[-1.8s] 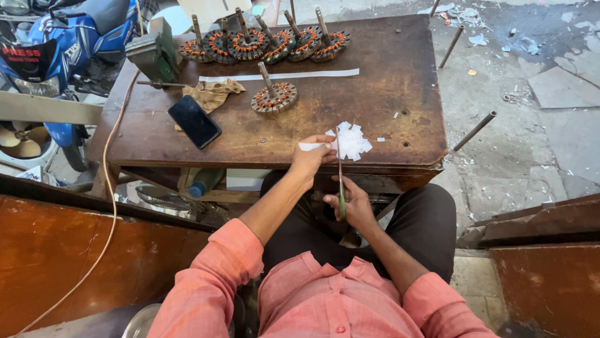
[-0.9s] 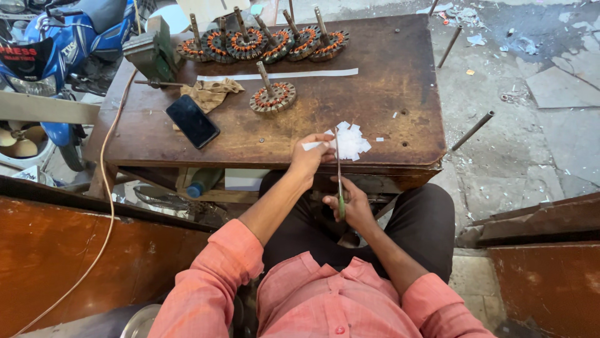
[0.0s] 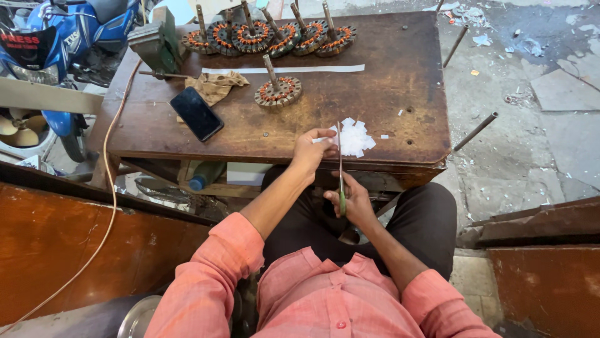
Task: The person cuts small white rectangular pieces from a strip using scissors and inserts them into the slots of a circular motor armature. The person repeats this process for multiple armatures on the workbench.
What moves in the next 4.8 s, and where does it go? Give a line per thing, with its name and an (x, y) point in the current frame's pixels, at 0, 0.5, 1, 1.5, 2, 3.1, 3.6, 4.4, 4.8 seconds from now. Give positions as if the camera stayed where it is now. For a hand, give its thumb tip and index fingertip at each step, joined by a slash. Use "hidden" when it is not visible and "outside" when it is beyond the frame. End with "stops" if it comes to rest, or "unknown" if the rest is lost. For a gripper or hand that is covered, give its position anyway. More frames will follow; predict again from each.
green-handled scissors: (341, 174) (342, 175) (341, 174) (346, 181) (343, 175) (347, 174) (348, 173) (420, 115) (418, 115)
short white paper strip: (323, 139) (326, 139) (331, 138) (324, 131) (333, 136) (340, 139) (343, 142) hidden hidden
long white paper strip: (283, 69) (283, 69) (283, 69) (283, 69) (283, 69) (283, 69) (283, 69) (283, 69) (268, 61)
left hand: (331, 139)/(334, 134) (328, 137)/(333, 133) (332, 139)/(335, 134) (325, 131)/(327, 123) (331, 135)/(334, 129) (340, 138)/(342, 134) (341, 139)/(344, 134) (357, 82)/(348, 78) (350, 62)/(348, 62)
right hand: (326, 194)/(333, 174) (327, 195)/(334, 174) (327, 195)/(333, 175) (331, 201)/(339, 180) (326, 198)/(337, 174) (333, 194)/(338, 172) (331, 194)/(343, 170) (393, 131)/(406, 116) (391, 133)/(402, 117)

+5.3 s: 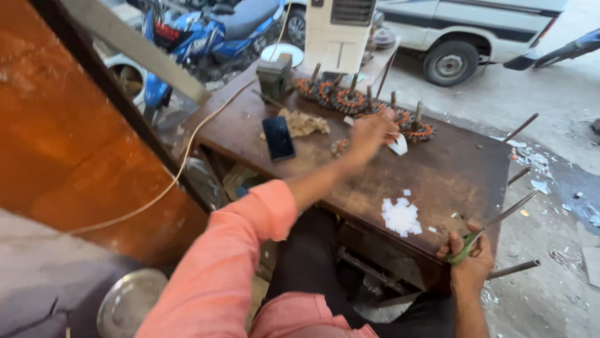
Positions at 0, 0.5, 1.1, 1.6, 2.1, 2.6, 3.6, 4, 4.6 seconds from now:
green-handled scissors: (483, 229) (485, 234) (501, 242) (522, 286) (507, 261) (490, 256) (399, 261) (405, 261) (404, 263)
long white paper strip: (386, 137) (313, 149) (266, 189) (399, 313) (375, 301) (331, 282) (362, 204) (371, 205) (372, 205)
left hand: (388, 117)/(392, 123) (273, 201)/(278, 187) (312, 222)/(301, 220) (398, 318)/(402, 312) (380, 303)/(379, 302) (362, 311)/(366, 307) (407, 226)/(406, 221) (413, 227)/(413, 222) (413, 225)/(416, 221)
right hand: (452, 232)/(465, 225) (456, 237)/(467, 232) (472, 243)/(487, 235) (496, 270)/(523, 273) (478, 262)/(488, 255) (472, 250)/(480, 251) (382, 267)/(389, 253) (388, 272)/(393, 254) (387, 275)/(393, 256)

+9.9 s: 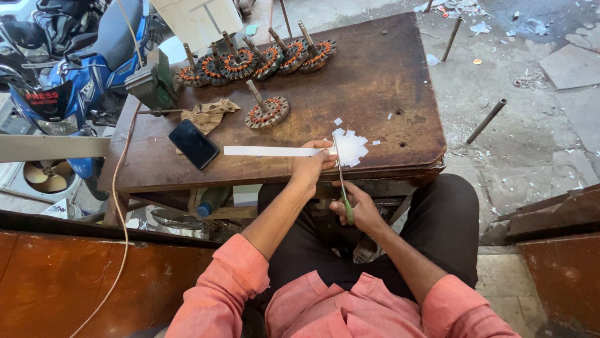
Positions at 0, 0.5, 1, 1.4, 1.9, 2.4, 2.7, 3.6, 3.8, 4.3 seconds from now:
long white paper strip: (278, 151) (286, 155) (316, 158) (311, 156) (298, 152) (303, 155) (309, 154) (315, 154) stops

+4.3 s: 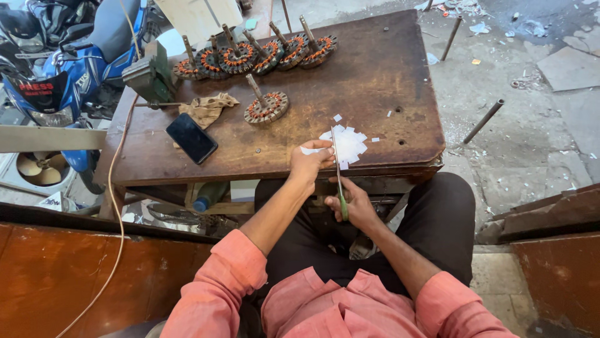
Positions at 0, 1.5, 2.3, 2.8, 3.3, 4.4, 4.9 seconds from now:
green-handled scissors: (338, 179) (338, 180) (340, 183) (340, 183) (345, 184) (394, 115) (394, 115)
long white paper strip: (313, 150) (322, 149) (320, 145) (314, 140) (333, 147) hidden hidden
left hand: (330, 151)/(330, 146) (329, 150)/(330, 145) (325, 146)/(327, 138) (313, 141)/(315, 131) (332, 149)/(335, 142) (354, 209)/(357, 205) (351, 203)/(353, 200)
right hand: (327, 199)/(330, 180) (325, 202)/(331, 181) (326, 203)/(331, 182) (324, 209)/(335, 182) (327, 206)/(339, 176) (362, 147)/(360, 136) (322, 169)/(321, 150)

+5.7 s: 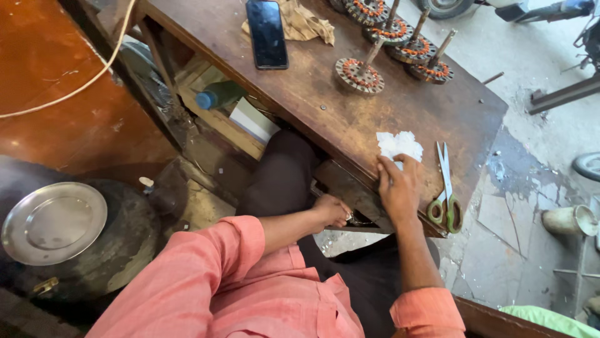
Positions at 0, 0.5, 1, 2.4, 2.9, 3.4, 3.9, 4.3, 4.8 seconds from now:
left hand: (347, 214)/(350, 213) (358, 214)/(362, 208) (358, 214)/(361, 205) (357, 217)/(359, 207) (359, 219)/(360, 210) (362, 218)/(363, 207) (365, 217)/(362, 199) (303, 155)/(300, 144) (248, 206)/(246, 209)
right hand: (382, 166)/(382, 157) (362, 219)/(364, 216) (366, 219)/(363, 214) (368, 222)/(362, 219) (365, 224)/(363, 220) (365, 223)/(363, 216) (365, 219)/(368, 211) (404, 179)/(407, 176) (431, 165)/(432, 163)

